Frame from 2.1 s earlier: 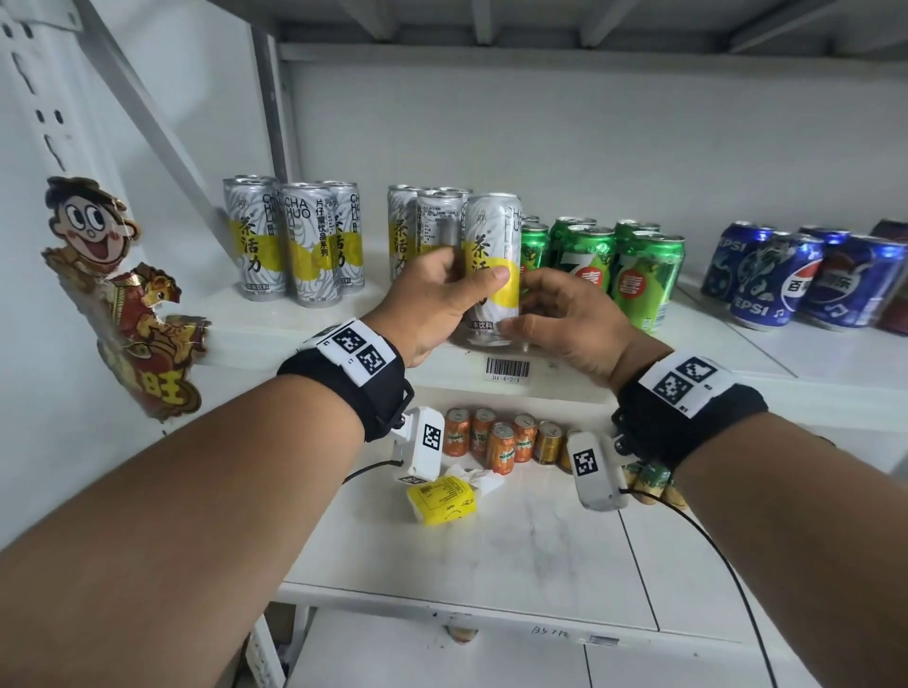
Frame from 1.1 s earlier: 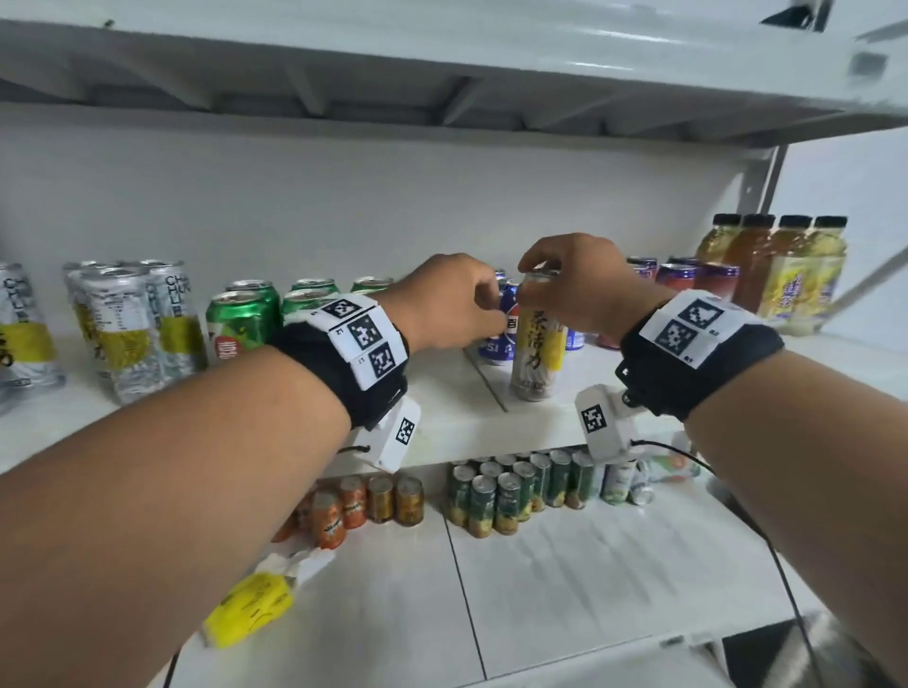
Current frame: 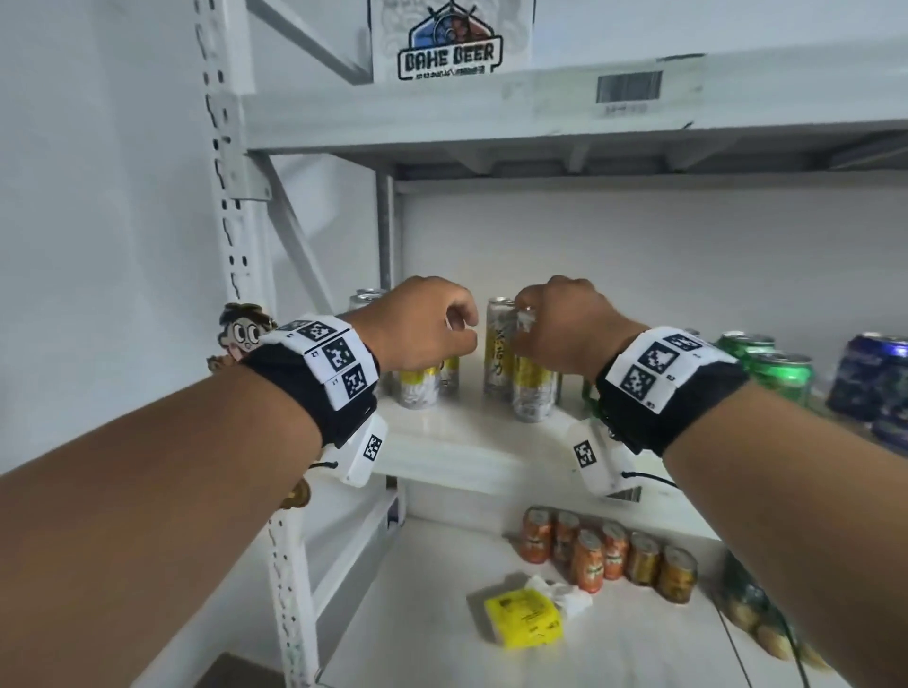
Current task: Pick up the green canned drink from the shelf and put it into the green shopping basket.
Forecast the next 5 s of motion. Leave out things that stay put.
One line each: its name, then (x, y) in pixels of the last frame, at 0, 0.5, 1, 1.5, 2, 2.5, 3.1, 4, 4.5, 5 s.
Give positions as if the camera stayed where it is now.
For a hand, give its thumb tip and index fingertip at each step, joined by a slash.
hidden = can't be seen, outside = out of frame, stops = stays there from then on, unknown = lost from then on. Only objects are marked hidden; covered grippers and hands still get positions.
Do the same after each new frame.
silver and yellow tea can: (535, 372) (547, 390) (601, 400) (505, 367) (512, 373) (508, 360) (528, 370) (515, 372) (504, 376) (511, 373)
left hand: (474, 334)/(474, 324) (524, 393)/(517, 359) (616, 441)/(607, 401) (517, 369)/(516, 392) (520, 376)/(515, 391) (529, 402)/(516, 373) (519, 393)/(512, 391) (522, 384)/(522, 393) (516, 431)/(523, 380) (528, 395)/(502, 371)
right hand: (510, 335)/(521, 320) (528, 339)/(540, 329) (582, 366)/(613, 346) (513, 394)/(520, 381) (524, 398)/(517, 401) (525, 418)/(520, 380) (514, 415)/(521, 394) (511, 426)/(510, 383) (510, 408)/(517, 374) (529, 378)/(522, 374)

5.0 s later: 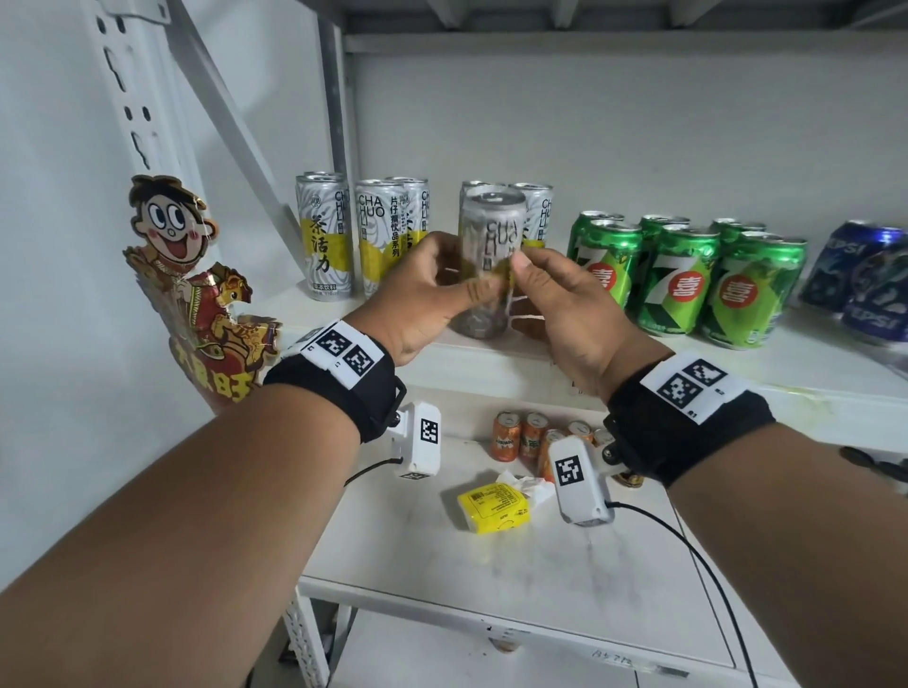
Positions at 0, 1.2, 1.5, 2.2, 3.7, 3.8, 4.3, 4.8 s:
silver and yellow tea can: (488, 262) (478, 273) (478, 276) (494, 266) outside outside outside outside
left hand: (507, 284)/(477, 262) (482, 237)/(485, 279) (488, 236)/(481, 282) (514, 282)/(492, 259) outside outside outside outside
right hand: (509, 263)/(500, 262) (502, 289)/(497, 296) (492, 300)/(491, 301) (481, 317)/(492, 287) outside outside outside outside

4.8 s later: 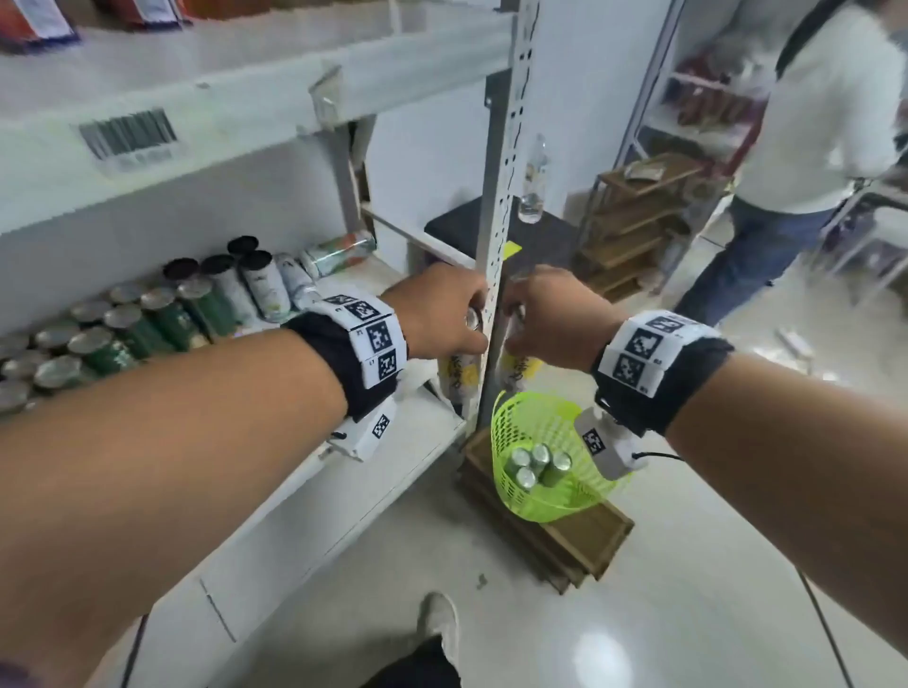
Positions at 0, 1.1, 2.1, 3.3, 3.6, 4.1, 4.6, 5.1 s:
silver and yellow tea can: (519, 357) (565, 451) hidden hidden hidden hidden hidden hidden
silver and yellow tea can: (460, 366) (558, 449) hidden hidden hidden hidden hidden hidden
left hand: (481, 344)/(474, 317) (565, 459)/(556, 443) (531, 423)/(522, 419) unknown
right hand: (509, 342)/(507, 324) (566, 460)/(566, 448) (542, 410)/(543, 410) unknown

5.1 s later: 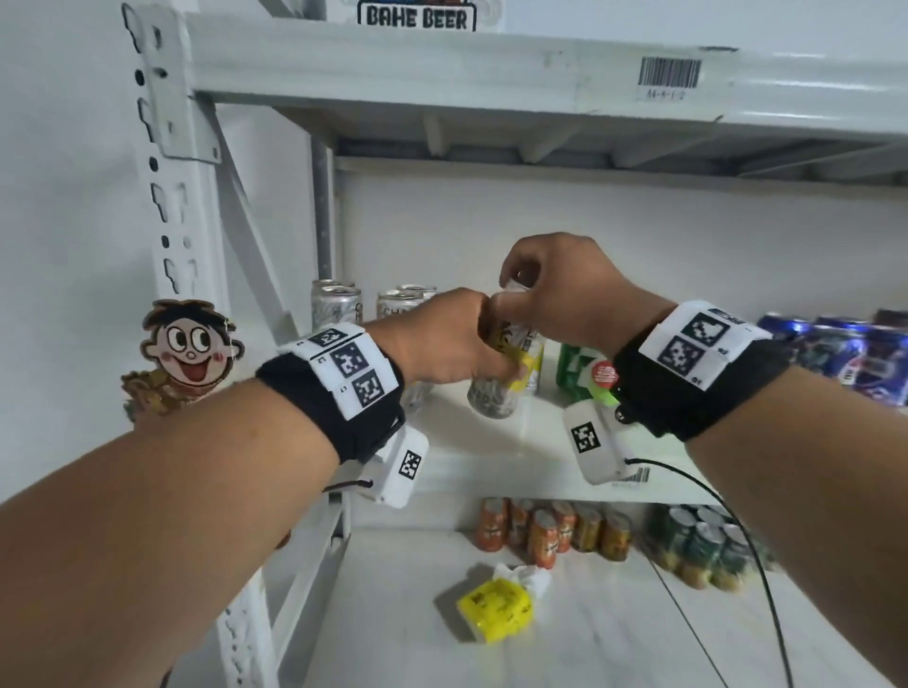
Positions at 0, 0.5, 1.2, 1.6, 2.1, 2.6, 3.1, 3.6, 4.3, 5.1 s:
silver and yellow tea can: (502, 357) (531, 372) (536, 367) (528, 363) (525, 364) (527, 366) (526, 365) (512, 377) (481, 357) (491, 360)
left hand: (520, 371)/(513, 347) (544, 390)/(528, 372) (543, 430)/(524, 384) (536, 428)/(517, 383) (532, 414)/(514, 385) (534, 410)/(518, 388) (520, 425)/(507, 367) (517, 418)/(505, 367) (518, 384)/(484, 366) (506, 383)/(479, 363)
right hand: (490, 296)/(504, 285) (516, 341)/(532, 340) (520, 370)/(530, 362) (516, 375)/(530, 359) (521, 377)/(522, 372) (529, 370)/(527, 384) (523, 380)/(534, 359) (515, 403)/(524, 370) (520, 382)/(517, 364) (508, 413)/(507, 386)

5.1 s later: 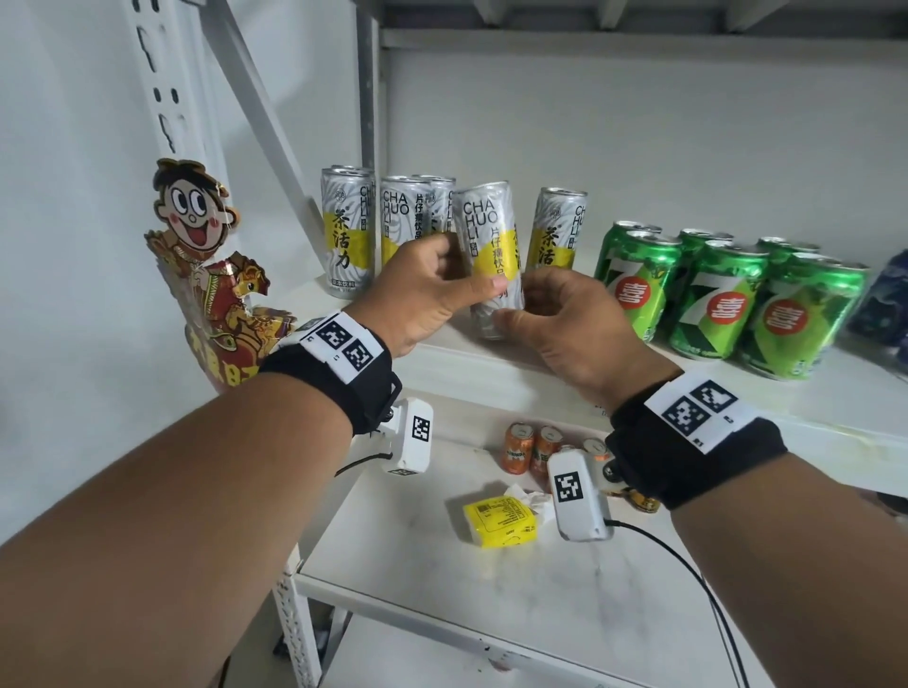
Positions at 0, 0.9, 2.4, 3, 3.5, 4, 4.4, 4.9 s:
silver and yellow tea can: (491, 260) (478, 246) (497, 243) stops
silver and yellow tea can: (556, 234) (552, 273) (640, 298) (640, 297) (641, 286) (646, 284) (651, 291) (659, 283)
left hand: (501, 286)/(485, 265) (511, 201)/(507, 176) (700, 328)/(685, 292) (718, 361)/(684, 318) (708, 320)/(689, 313) (712, 352)/(685, 298) (732, 377)/(716, 306) (733, 368)/(701, 294)
right hand: (495, 317)/(505, 291) (495, 227)/(512, 217) (693, 272)/(707, 246) (730, 303)/(713, 303) (736, 349)/(699, 323) (756, 315)/(722, 300) (752, 361)/(724, 301) (788, 304)/(730, 287)

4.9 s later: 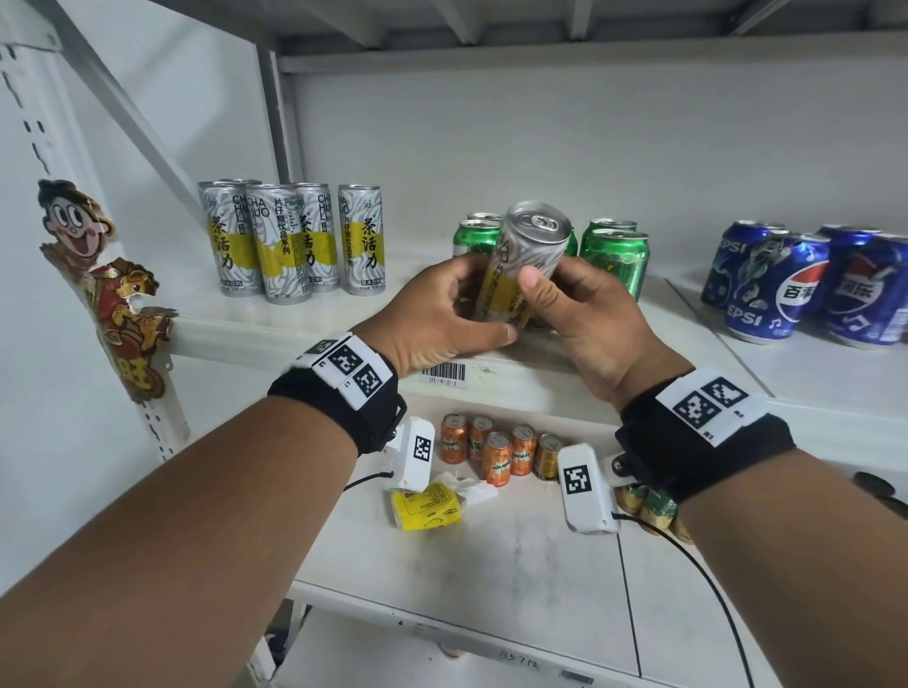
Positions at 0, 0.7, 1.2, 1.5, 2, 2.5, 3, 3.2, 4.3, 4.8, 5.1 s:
silver and yellow tea can: (519, 267) (517, 276) (509, 278) (516, 280) (515, 277) (518, 275) (523, 277) (521, 275) (438, 244) (380, 243) (391, 242)
left hand: (519, 329)/(509, 269) (512, 329)/(511, 297) (525, 329)/(514, 283) (518, 342)/(510, 287) (524, 336)/(510, 286) (519, 330)/(510, 292) (526, 332)/(515, 293) (512, 331)/(509, 302) (447, 300)/(434, 261) (325, 210)/(326, 189) (317, 210)/(319, 190)
right hand: (521, 266)/(512, 259) (527, 271)/(521, 269) (520, 289)/(526, 266) (503, 292)/(524, 270) (504, 284)/(524, 266) (533, 272)/(528, 271) (526, 275)/(524, 263) (540, 272)/(528, 266) (411, 194)/(453, 144) (348, 189)/(376, 170) (358, 192)/(377, 177)

